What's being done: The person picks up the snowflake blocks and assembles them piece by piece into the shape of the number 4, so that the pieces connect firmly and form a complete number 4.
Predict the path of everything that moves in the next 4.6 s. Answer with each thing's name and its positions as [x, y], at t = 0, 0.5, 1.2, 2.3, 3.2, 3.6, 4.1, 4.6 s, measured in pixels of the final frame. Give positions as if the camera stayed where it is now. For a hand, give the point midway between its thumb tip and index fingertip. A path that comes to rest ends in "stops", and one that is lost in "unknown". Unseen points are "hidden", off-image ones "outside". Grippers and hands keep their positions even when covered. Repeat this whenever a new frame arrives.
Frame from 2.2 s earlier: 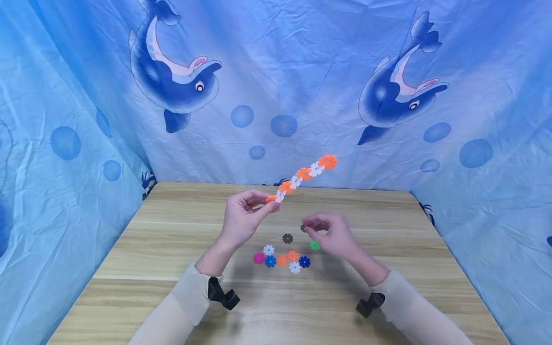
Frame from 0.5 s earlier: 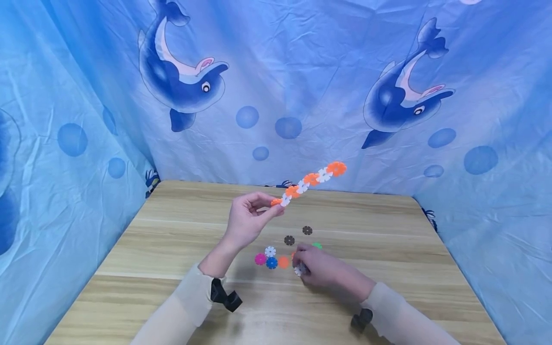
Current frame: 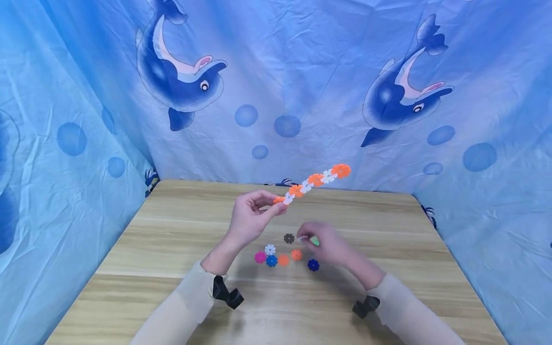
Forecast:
white snowflake block: [301, 240] [301, 202] [300, 202] [296, 200] [300, 204] [303, 204] [302, 202] [299, 199]
orange snowflake block: [297, 255] [297, 255] [297, 255] [297, 255] [298, 256] [298, 256] [299, 252] [305, 217]
right hand: [294, 242] [301, 205] [299, 209] [293, 225] [288, 262] [288, 261] [290, 258] [298, 218]

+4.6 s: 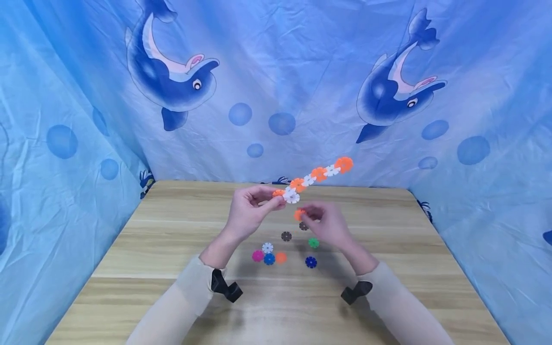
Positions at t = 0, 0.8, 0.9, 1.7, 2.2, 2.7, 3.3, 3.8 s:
orange snowflake block: [300, 215] [307, 198] [307, 198] [305, 198] [298, 194] [300, 196] stops
right hand: [294, 216] [307, 197] [307, 198] [303, 202] [289, 218] [268, 237] [254, 248] [257, 248]

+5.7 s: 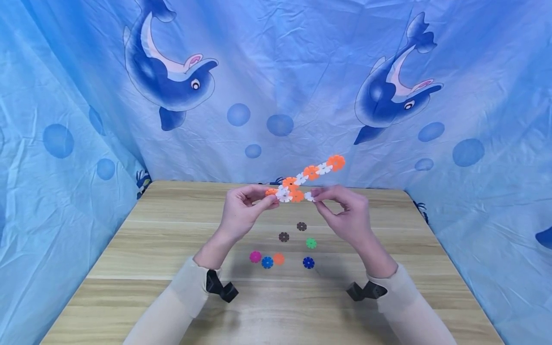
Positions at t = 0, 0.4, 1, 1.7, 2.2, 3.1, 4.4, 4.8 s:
right hand: [311, 201] [310, 203] [309, 205] [307, 207] [305, 208] [289, 221] [269, 261] [269, 265]

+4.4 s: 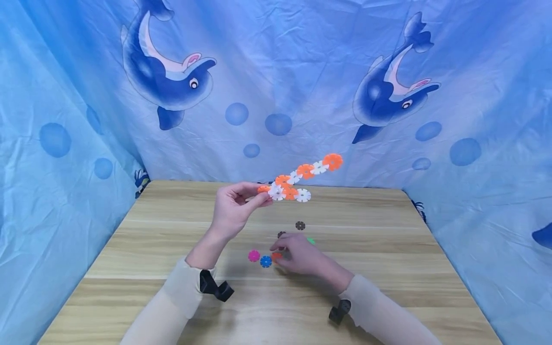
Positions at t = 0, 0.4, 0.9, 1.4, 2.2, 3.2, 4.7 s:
orange snowflake block: [277, 257] [278, 258] [282, 257] [294, 231] [316, 192] stops
right hand: [267, 259] [268, 264] [274, 263] [286, 234] [313, 191] [314, 197] [312, 197]

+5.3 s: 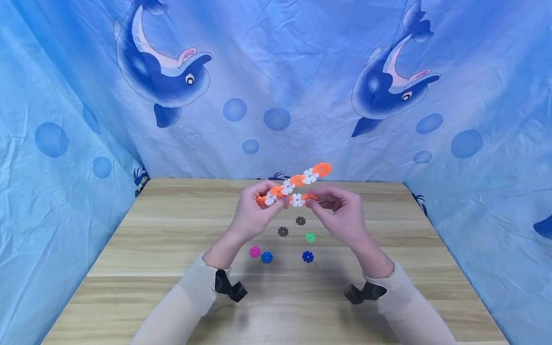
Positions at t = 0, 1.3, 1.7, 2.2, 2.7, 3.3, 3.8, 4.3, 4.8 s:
orange and white snowflake block chain: [293, 184] [283, 181] [282, 180] [286, 182] [284, 181] [285, 181] [287, 182] [289, 190] [284, 185]
dark blue snowflake block: [308, 257] [308, 257] [309, 254] [312, 252] [321, 222] [323, 197] [316, 200] [315, 204] [316, 199]
right hand: [303, 199] [305, 252] [301, 259] [302, 258] [312, 225] [320, 200] [313, 204] [310, 209] [313, 200]

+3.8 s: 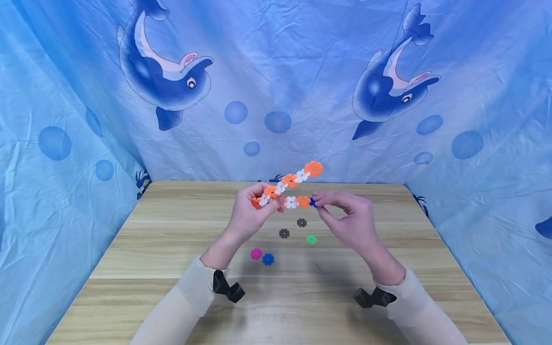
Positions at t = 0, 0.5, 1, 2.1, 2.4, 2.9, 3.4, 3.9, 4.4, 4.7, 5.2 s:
green snowflake block: [311, 240] [311, 240] [311, 240] [312, 238] [312, 239] [318, 226] [321, 202] stops
right hand: [313, 207] [309, 211] [313, 202] [305, 243] [306, 243] [312, 228] [316, 203] [323, 198] stops

